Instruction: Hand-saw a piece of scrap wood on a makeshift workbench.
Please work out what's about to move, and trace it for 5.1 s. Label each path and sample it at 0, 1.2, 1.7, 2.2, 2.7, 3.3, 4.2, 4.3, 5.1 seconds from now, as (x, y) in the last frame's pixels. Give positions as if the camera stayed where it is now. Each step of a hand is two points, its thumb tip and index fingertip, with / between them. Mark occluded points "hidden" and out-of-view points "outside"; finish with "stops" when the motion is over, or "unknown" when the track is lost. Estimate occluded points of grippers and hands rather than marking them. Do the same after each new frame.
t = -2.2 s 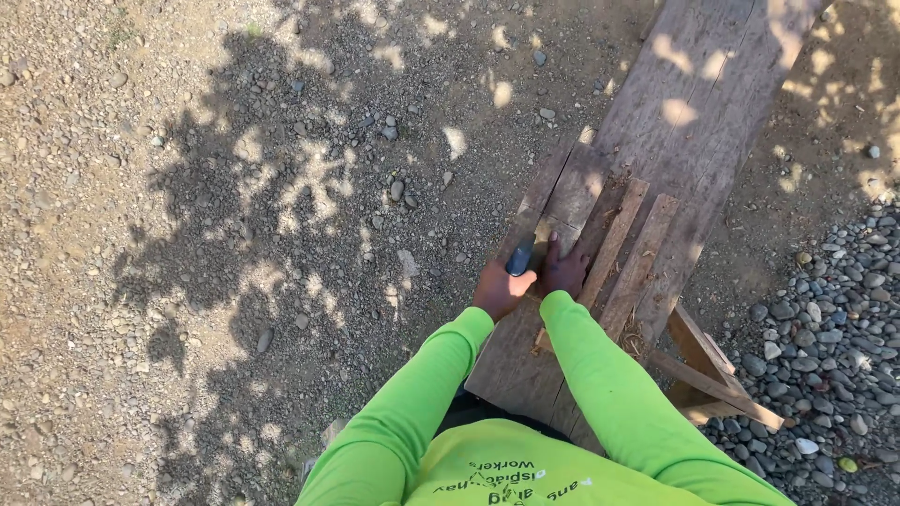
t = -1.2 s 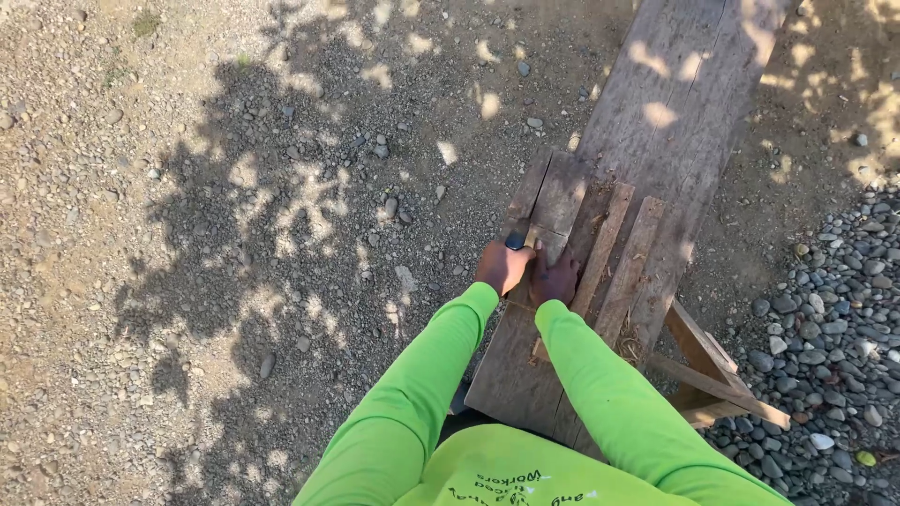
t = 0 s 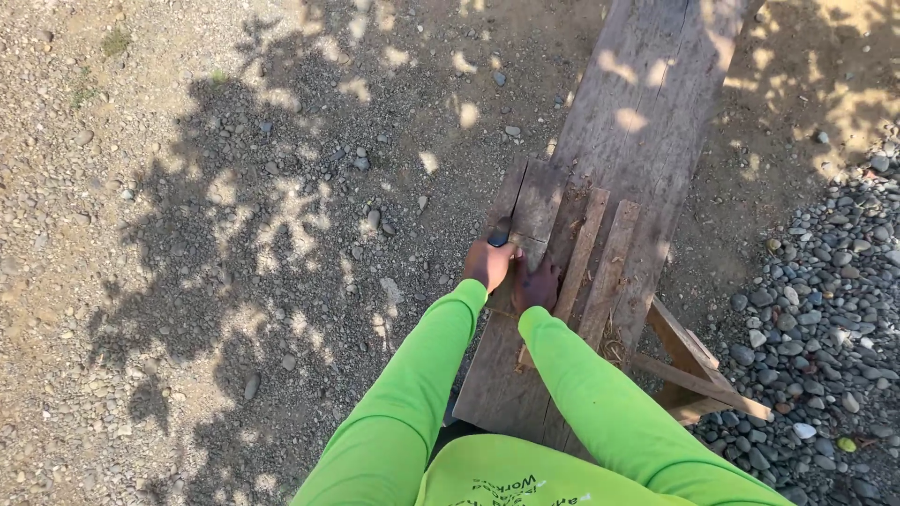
hand saw with blue handle: (499, 233) (493, 262) (477, 306) (463, 346) (486, 293) (454, 369) (494, 251) (490, 263) (486, 266)
left hand: (518, 248)/(509, 252) (508, 276)/(500, 275) (484, 348)/(474, 355) (468, 393)/(454, 402) (503, 328)/(486, 324) (454, 418)/(444, 421) (503, 263)/(494, 273) (500, 281)/(491, 291) (494, 281)/(486, 290)
right hand: (519, 250)/(551, 249) (519, 248)/(550, 249) (518, 255)/(549, 254) (518, 254)/(546, 254) (519, 255)/(546, 260) (515, 254)/(547, 255) (512, 254)/(545, 262) (512, 255)/(542, 265) (514, 254)/(546, 258)

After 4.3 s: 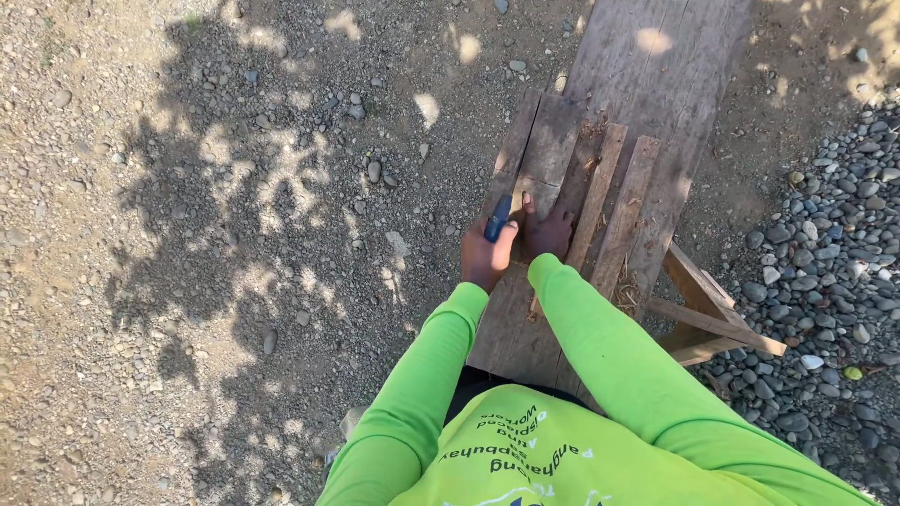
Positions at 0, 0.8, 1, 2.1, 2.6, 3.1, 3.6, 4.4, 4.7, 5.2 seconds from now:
hand saw with blue handle: (502, 205) (499, 209) (508, 187) (483, 268) (512, 178) (491, 257) (503, 195) (483, 270) (504, 194) (507, 181)
left hand: (513, 224)/(504, 234) (507, 224)/(498, 234) (522, 189)/(512, 200) (488, 298)/(461, 296) (535, 178)/(523, 196) (495, 287)/(487, 281) (517, 205)/(512, 207) (494, 297)/(473, 299) (520, 200)/(505, 203) (521, 187)/(498, 190)

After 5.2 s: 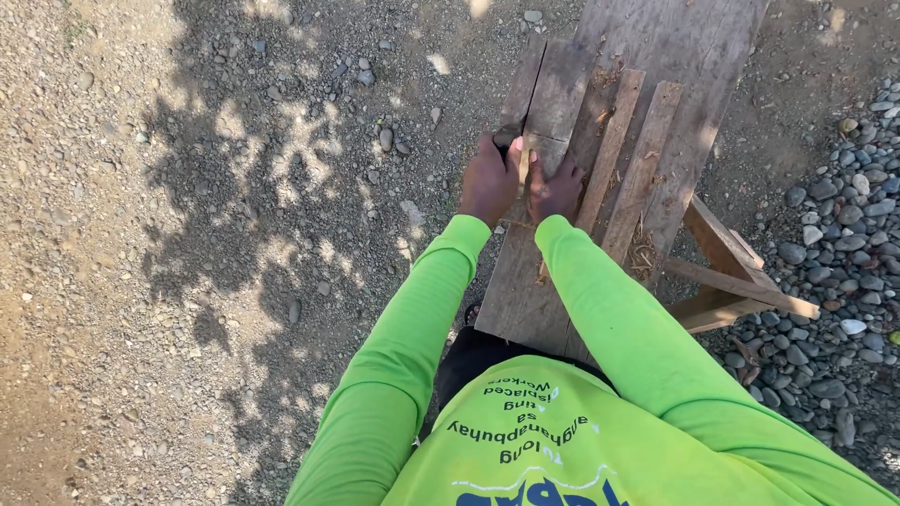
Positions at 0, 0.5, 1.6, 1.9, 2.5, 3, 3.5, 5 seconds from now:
hand saw with blue handle: (505, 136) (467, 227) (490, 177) (476, 190) (510, 139) (474, 199) (506, 147) (506, 177)
left hand: (518, 142)/(496, 148) (463, 253)/(439, 250) (501, 192)/(476, 186) (481, 211)/(445, 184) (519, 152)/(496, 122) (480, 217)/(465, 186) (515, 159)/(499, 137) (511, 197)/(492, 173)
right hand: (532, 156)/(570, 149) (533, 156)/(573, 152) (533, 157)/(578, 144) (534, 159)/(576, 145) (535, 155)/(577, 141) (532, 158)/(576, 145) (533, 158)/(577, 142) (533, 162)/(562, 132)

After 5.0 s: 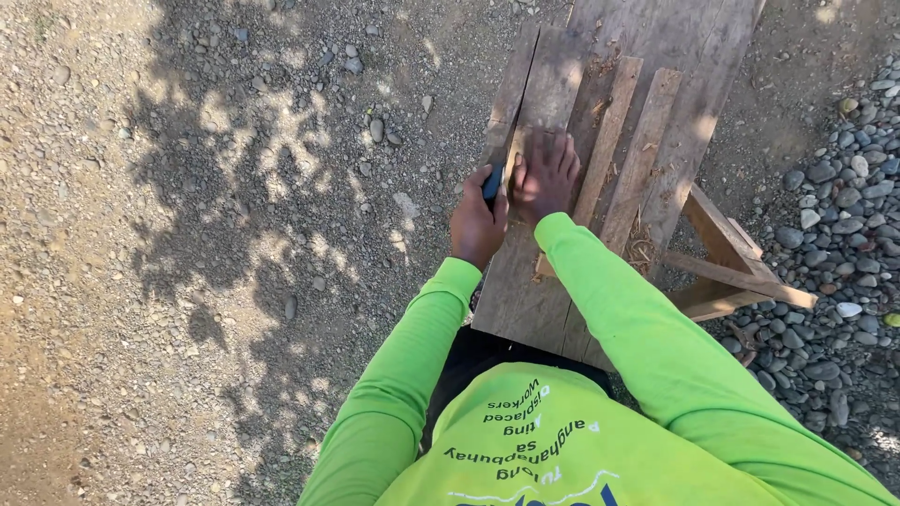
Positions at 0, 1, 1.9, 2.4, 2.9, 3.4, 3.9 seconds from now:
hand saw with blue handle: (496, 171) (494, 170) (445, 254) (499, 151) (448, 268) (497, 155) (474, 221)
left hand: (502, 193)/(482, 168) (501, 200)/(487, 169) (444, 310)/(420, 273) (506, 169)/(488, 146) (448, 323)/(426, 294) (505, 170)/(487, 149) (480, 250)/(462, 221)
right hand: (524, 155)/(554, 122) (530, 106)/(540, 95) (542, 103)/(560, 67) (540, 99)/(561, 65) (544, 99)/(582, 76) (545, 98)/(575, 104) (542, 98)/(575, 100)

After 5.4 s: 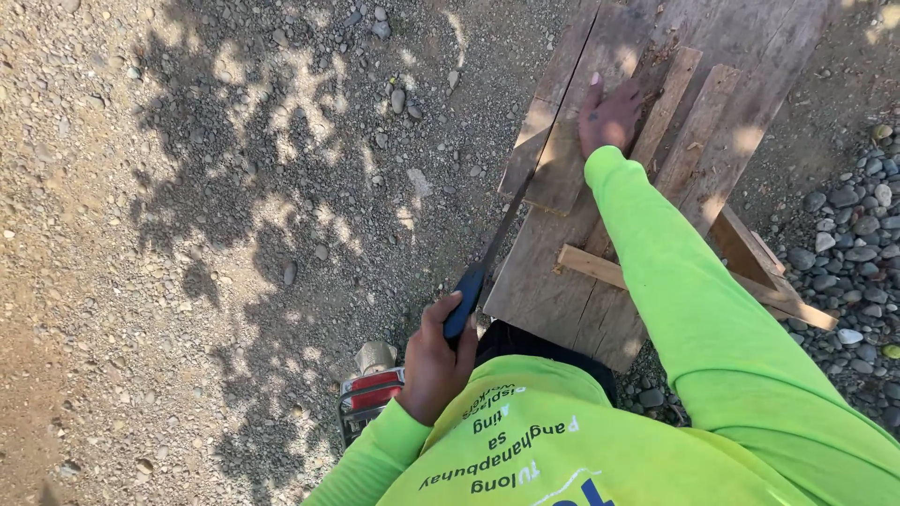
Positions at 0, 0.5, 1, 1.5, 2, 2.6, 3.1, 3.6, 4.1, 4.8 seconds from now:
hand saw with blue handle: (481, 264) (543, 137) (492, 256) (521, 192) (523, 194) (520, 212) (480, 311) (529, 171) (528, 181) (529, 202)
left hand: (474, 325)/(453, 295) (547, 175)/(529, 152) (489, 314)/(478, 320) (526, 230)/(518, 234) (528, 231)/(518, 230) (527, 249)/(518, 250) (482, 375)/(470, 377) (536, 211)/(527, 218) (536, 217)/(524, 216) (533, 241)/(520, 241)
right hand: (595, 76)/(632, 79) (598, 76)/(632, 83) (594, 77)/(626, 84) (599, 74)/(632, 77) (579, 146)/(603, 147) (580, 145)/(603, 146) (580, 145)/(601, 146) (574, 146)/(603, 143) (573, 148)/(595, 150) (644, 57)/(638, 61)

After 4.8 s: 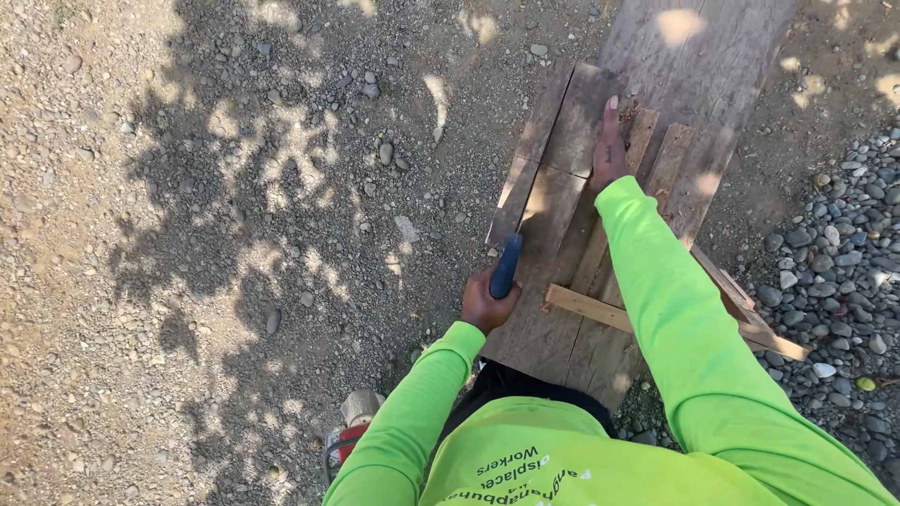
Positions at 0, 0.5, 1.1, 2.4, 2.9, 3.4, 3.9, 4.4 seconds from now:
hand saw with blue handle: (513, 246) (504, 258) (450, 400) (425, 459) (426, 453) (423, 447) (462, 376) (495, 309)
thick wood block with saw cut: (557, 163) (559, 168) (551, 246) (514, 282) (510, 283) (510, 282) (556, 231) (600, 147)
left hand: (519, 282)/(506, 283) (518, 304)/(501, 308) (452, 458)/(436, 458) outside/(410, 489) outside/(407, 491) (416, 503)/(405, 489) (463, 419)/(454, 406) (493, 356)/(484, 340)
right hand: (609, 119)/(604, 123) (619, 98)/(613, 137) (551, 275)/(594, 223) (516, 371)/(518, 337) (512, 368)/(516, 332) (507, 360)/(521, 318) (553, 265)/(601, 208) (630, 158)/(651, 112)

